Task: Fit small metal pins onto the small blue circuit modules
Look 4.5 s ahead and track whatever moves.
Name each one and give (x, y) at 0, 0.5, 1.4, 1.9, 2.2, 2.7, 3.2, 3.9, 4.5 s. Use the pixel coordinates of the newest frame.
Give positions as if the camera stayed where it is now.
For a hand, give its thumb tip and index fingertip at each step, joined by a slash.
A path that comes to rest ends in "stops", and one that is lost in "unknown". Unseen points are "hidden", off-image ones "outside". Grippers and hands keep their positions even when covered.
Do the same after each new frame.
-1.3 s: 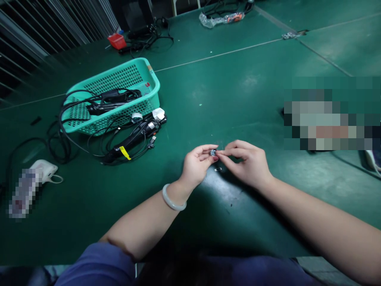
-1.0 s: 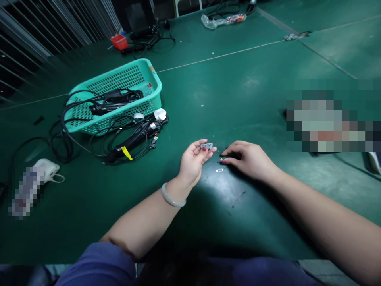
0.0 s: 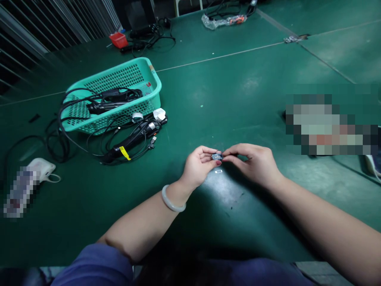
small blue circuit module: (216, 157) (218, 159) (210, 150) (213, 154) (214, 155) (216, 156) (214, 153) (210, 150) (210, 150)
flat rectangular metal pin: (218, 171) (218, 171) (218, 171) (218, 171) (218, 171) (218, 171) (218, 171) (219, 165) (219, 161)
left hand: (225, 163)/(215, 153) (229, 165)/(219, 155) (216, 152)/(208, 147) (223, 159)/(210, 153) (223, 160)/(211, 154) (224, 162)/(212, 155) (220, 156)/(210, 151) (214, 152)/(207, 147) (215, 153)/(207, 148)
right hand: (225, 156)/(222, 158) (226, 158)/(220, 160) (221, 162)/(219, 165) (223, 156)/(223, 159) (223, 156)/(223, 160) (224, 155)/(225, 160) (227, 153)/(227, 156) (219, 162)/(221, 164) (225, 159)/(222, 159)

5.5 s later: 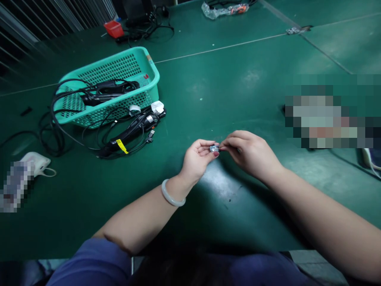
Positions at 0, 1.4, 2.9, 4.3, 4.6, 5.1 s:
small blue circuit module: (214, 149) (161, 162) (207, 143) (213, 145) stops
left hand: (222, 152)/(214, 145) (160, 162)/(164, 158) (210, 142)/(209, 136) (217, 152)/(216, 136) stops
right hand: (223, 146)/(220, 149) (230, 139)/(226, 141) (218, 144)/(217, 147) stops

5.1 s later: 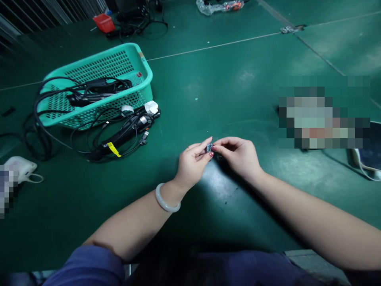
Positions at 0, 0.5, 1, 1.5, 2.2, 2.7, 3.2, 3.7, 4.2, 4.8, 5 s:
small blue circuit module: (209, 148) (209, 149) (209, 147) (200, 143) (208, 148) (208, 148) (209, 150) (206, 146) (197, 141) stops
left hand: (213, 155)/(212, 138) (211, 155)/(213, 140) (214, 153)/(212, 141) (200, 144)/(200, 136) (214, 150)/(209, 142) (215, 150)/(210, 142) (216, 151)/(211, 143) (207, 145)/(205, 140) (197, 142)/(196, 134) stops
right hand: (213, 147)/(212, 147) (214, 146)/(214, 148) (216, 144)/(215, 146) (211, 152)/(207, 149) (217, 146)/(212, 149) (220, 146)/(211, 149) (221, 146)/(212, 149) (225, 141)/(216, 141) (210, 161)/(209, 158) (209, 156)/(210, 159) (208, 154)/(207, 157)

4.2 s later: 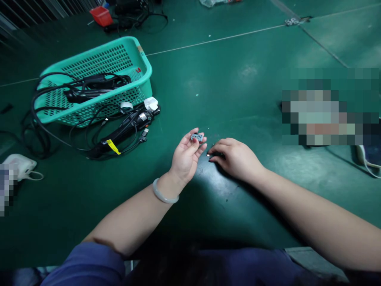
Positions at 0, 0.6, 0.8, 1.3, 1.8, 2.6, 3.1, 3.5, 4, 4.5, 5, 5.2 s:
small blue circuit module: (197, 137) (198, 138) (198, 138) (214, 150) (208, 145) (206, 143) (208, 147) (207, 145) stops
small looped metal pin: (222, 152) (222, 152) (222, 152) (222, 152) (222, 152) (222, 152) (222, 152) (222, 152) (218, 148) (220, 142) (222, 138) (223, 136)
left hand: (198, 139)/(196, 131) (199, 139)/(197, 133) (199, 138)/(199, 131) (217, 148)/(214, 144) (207, 142)/(210, 139) (211, 145)/(203, 140) (218, 151)/(205, 145) (214, 149)/(203, 142) (212, 147)/(204, 141) stops
right hand: (210, 158)/(209, 155) (209, 153)/(211, 157) (209, 152)/(208, 155) (224, 144)/(224, 151) (227, 138)/(222, 143) (216, 149)/(214, 146) (218, 148)/(213, 148) (221, 148)/(225, 145) (224, 147)/(215, 145) (225, 141)/(215, 141) (220, 138)/(217, 140) (226, 132)/(222, 133)

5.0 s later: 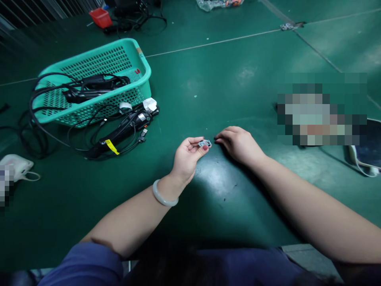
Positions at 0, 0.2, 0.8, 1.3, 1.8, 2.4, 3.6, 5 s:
small blue circuit module: (204, 144) (204, 144) (206, 146) (207, 146) (208, 147) (208, 147) (204, 144) (171, 156)
small looped metal pin: (219, 138) (220, 136) (223, 136) (221, 138) (219, 140) (216, 149) hidden hidden
left hand: (209, 146)/(202, 140) (209, 145)/(202, 140) (212, 149)/(204, 141) (212, 149)/(205, 141) (214, 150)/(207, 142) (215, 150)/(207, 143) (205, 145)/(203, 138) (175, 156)/(179, 153)
right hand: (218, 139)/(215, 140) (224, 133)/(220, 134) (231, 135)/(226, 138) (225, 139)/(216, 138) (227, 137)/(224, 141) (223, 148)/(221, 151) (223, 137)/(219, 141) (219, 139)/(217, 143)

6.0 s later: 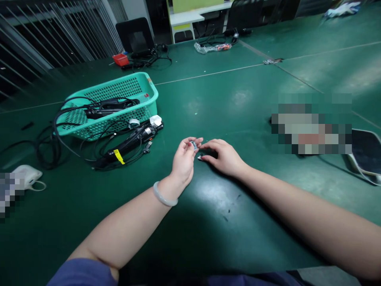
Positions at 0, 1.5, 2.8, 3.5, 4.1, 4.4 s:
small blue circuit module: (194, 145) (204, 150) (206, 150) (206, 152) (207, 152) (195, 144)
left hand: (192, 142)/(194, 141) (211, 155)/(209, 141) (209, 155)/(209, 143) (208, 157)/(211, 144) (211, 156)/(211, 147) (195, 145)/(195, 139)
right hand: (202, 157)/(200, 151) (212, 149)/(211, 150) (212, 150)/(214, 145) (210, 153)/(214, 145) (211, 152)/(215, 145) (210, 156)/(208, 156)

